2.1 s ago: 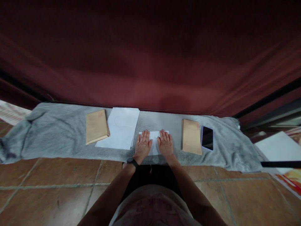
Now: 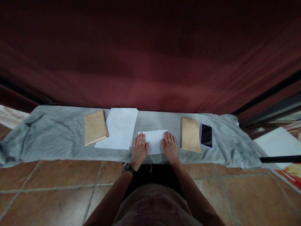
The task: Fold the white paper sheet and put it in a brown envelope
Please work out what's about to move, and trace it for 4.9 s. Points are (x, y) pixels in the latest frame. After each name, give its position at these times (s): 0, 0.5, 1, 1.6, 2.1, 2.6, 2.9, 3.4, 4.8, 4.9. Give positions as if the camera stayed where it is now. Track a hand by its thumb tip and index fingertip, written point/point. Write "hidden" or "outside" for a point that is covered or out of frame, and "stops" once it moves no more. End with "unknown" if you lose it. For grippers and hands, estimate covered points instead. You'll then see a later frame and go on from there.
right hand: (164, 141)/(165, 133) (167, 142)/(168, 134) (166, 147)/(165, 138) (159, 157)/(156, 149) (161, 159)/(155, 150) (164, 147)/(163, 147) (168, 147)/(170, 138) (158, 152)/(158, 143) (164, 156)/(168, 145) (164, 156)/(168, 145)

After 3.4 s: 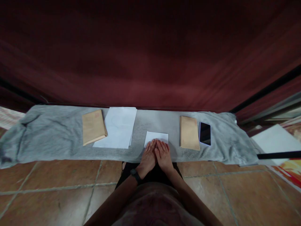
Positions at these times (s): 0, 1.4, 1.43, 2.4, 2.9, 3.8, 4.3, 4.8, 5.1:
left hand: (156, 153)/(160, 143) (151, 152)/(146, 142) (151, 152)/(146, 142) (164, 149)/(161, 138) (155, 146)/(155, 136) (151, 144)/(147, 136) (151, 144)/(147, 134) (161, 144)/(161, 134) (157, 143)/(156, 134)
right hand: (158, 150)/(157, 142) (164, 154)/(167, 144) (164, 154)/(167, 144) (165, 154)/(166, 145) (161, 149)/(162, 141) (164, 147)/(167, 138) (164, 147)/(168, 138) (165, 147)/(167, 138) (163, 145)/(165, 137)

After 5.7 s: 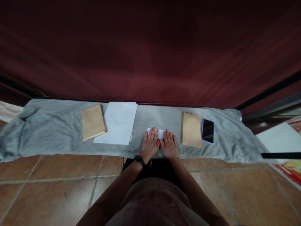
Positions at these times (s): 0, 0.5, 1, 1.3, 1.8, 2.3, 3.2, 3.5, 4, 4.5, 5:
left hand: (157, 141)/(157, 131) (158, 140)/(157, 131) (159, 140)/(158, 131) (159, 140)/(155, 130) (151, 138)/(147, 129) (161, 151)/(161, 140) (150, 139)/(148, 136) (156, 139)/(154, 137) (152, 139)/(147, 129) (146, 140)/(149, 133) (159, 147)/(155, 136)
right hand: (161, 141)/(164, 133) (163, 143)/(167, 134) (164, 143)/(168, 134) (165, 143)/(169, 134) (165, 143)/(169, 134) (165, 143)/(169, 134) (158, 149)/(161, 139) (160, 146)/(160, 136) (162, 137)/(159, 141) (158, 147)/(159, 139) (162, 148)/(162, 138)

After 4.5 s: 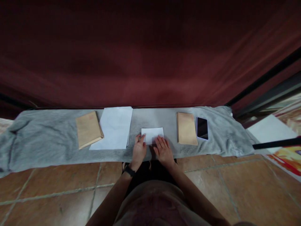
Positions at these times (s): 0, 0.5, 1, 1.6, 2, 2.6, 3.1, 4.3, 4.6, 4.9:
left hand: (143, 143)/(146, 135) (156, 149)/(152, 138) (147, 147)/(142, 138) (154, 141)/(153, 132) (151, 142)/(153, 132) (149, 138)/(146, 130) (152, 138)/(150, 130) (155, 142)/(155, 134) (155, 144)/(155, 136) (155, 145)/(156, 136)
right hand: (156, 148)/(155, 140) (159, 149)/(159, 139) (161, 148)/(163, 139) (161, 147)/(163, 138) (152, 139)/(152, 131) (158, 137)/(161, 129) (159, 137)/(162, 130) (158, 140)/(157, 132) (160, 140)/(160, 132) (162, 141)/(162, 132)

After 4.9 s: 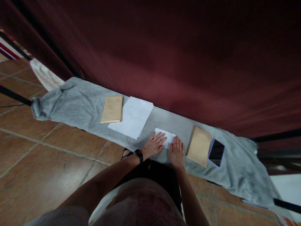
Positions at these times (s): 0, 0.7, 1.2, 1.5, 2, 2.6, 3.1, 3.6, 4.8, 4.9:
left hand: (163, 147)/(167, 139) (156, 145)/(164, 141) (160, 135)/(160, 134) (155, 139)/(158, 132) (162, 142)/(165, 136) (160, 143)/(159, 133) (165, 153)/(169, 144) (160, 152)/(164, 144) (166, 146)/(168, 137) (166, 145)/(168, 137)
right hand: (171, 146)/(174, 138) (173, 148)/(174, 140) (176, 144)/(173, 143) (176, 142)/(175, 140) (168, 144)/(168, 137) (171, 147)/(176, 140) (172, 149)/(176, 141) (166, 154)/(168, 145) (169, 146)/(169, 139) (168, 144)/(168, 137)

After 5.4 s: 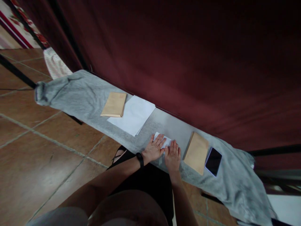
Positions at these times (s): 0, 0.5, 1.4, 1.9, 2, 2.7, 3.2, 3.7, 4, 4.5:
left hand: (165, 149)/(166, 140) (164, 150)/(163, 139) (159, 150)/(157, 138) (157, 149)/(157, 138) (159, 154)/(160, 143) (156, 158)/(158, 146) (153, 156)/(153, 143) (154, 155)/(154, 142) (160, 157)/(165, 147) (159, 152)/(162, 143)
right hand: (167, 150)/(168, 144) (168, 150)/(170, 144) (168, 150)/(173, 143) (169, 149)/(174, 142) (169, 150)/(174, 142) (161, 159)/(166, 149) (166, 161)/(171, 152) (167, 161)/(172, 152) (165, 157)/(167, 147) (163, 154)/(167, 145)

